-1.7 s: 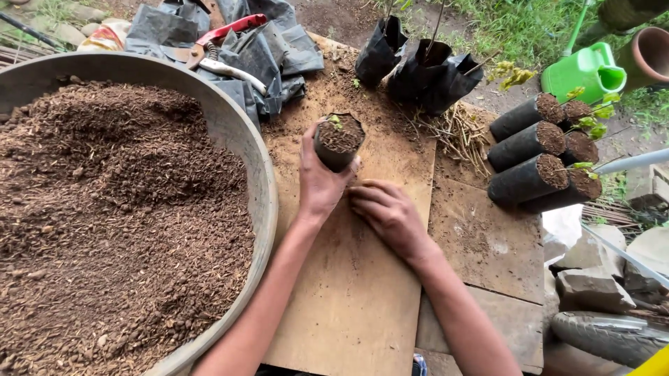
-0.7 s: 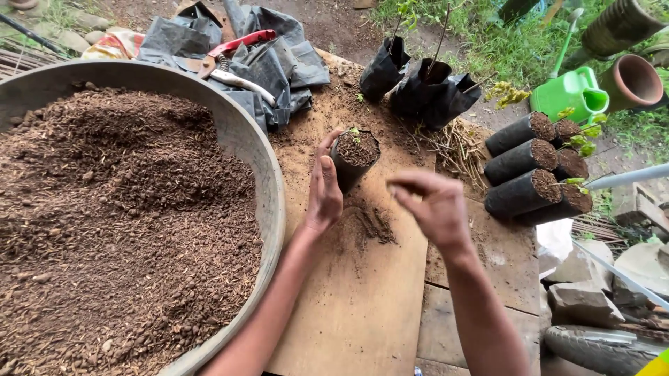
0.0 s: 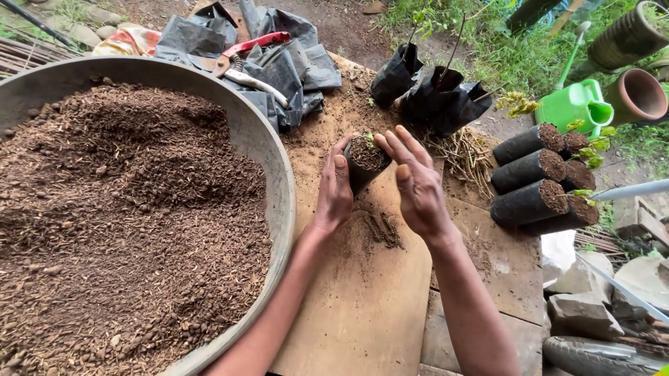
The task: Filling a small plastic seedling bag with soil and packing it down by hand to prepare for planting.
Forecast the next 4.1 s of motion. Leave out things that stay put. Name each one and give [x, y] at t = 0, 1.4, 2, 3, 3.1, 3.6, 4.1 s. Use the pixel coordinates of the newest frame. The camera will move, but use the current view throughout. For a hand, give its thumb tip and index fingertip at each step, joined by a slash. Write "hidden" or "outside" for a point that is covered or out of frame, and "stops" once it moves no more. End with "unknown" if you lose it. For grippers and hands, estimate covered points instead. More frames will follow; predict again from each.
black seedling bag with soil and sprout: [365, 163] [361, 167] [357, 164] [359, 169] [360, 168] [350, 163] [361, 167]
left hand: [334, 157]/[355, 133] [337, 163]/[346, 132] [379, 188]/[338, 128] [369, 188]/[338, 133] [365, 187]/[342, 135] [379, 182]/[335, 136] [383, 184]/[343, 140]
right hand: [404, 169]/[380, 133] [379, 220]/[375, 211] [386, 230]/[370, 209] [402, 208]/[400, 198] [388, 175]/[392, 164] [361, 234]/[361, 204] [400, 253]/[407, 216]

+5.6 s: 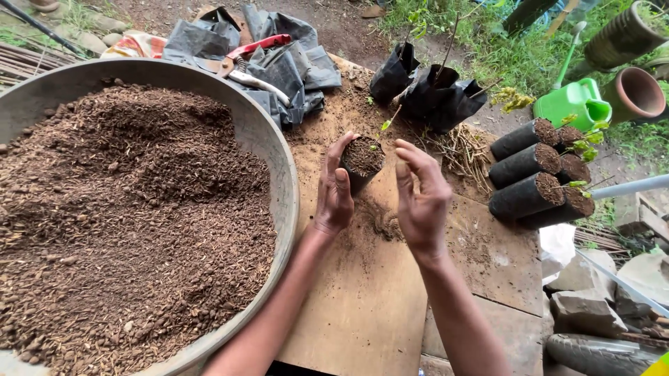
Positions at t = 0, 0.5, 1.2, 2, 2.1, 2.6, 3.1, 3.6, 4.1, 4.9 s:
left hand: [338, 172]/[352, 134] [331, 169]/[348, 130] [339, 169]/[362, 133] [339, 156]/[361, 127] [338, 153]/[362, 127] [352, 217]/[343, 193] [337, 289]/[345, 272] [327, 290]/[336, 277] [365, 223]/[365, 181] [457, 267]/[478, 208]
right hand: [401, 163]/[399, 145] [358, 189]/[355, 150] [384, 184]/[380, 146] [390, 170]/[379, 133] [395, 172]/[378, 135] [408, 207]/[406, 199] [399, 248]/[381, 230] [402, 185]/[418, 174] [392, 180]/[397, 157] [452, 275]/[448, 222]

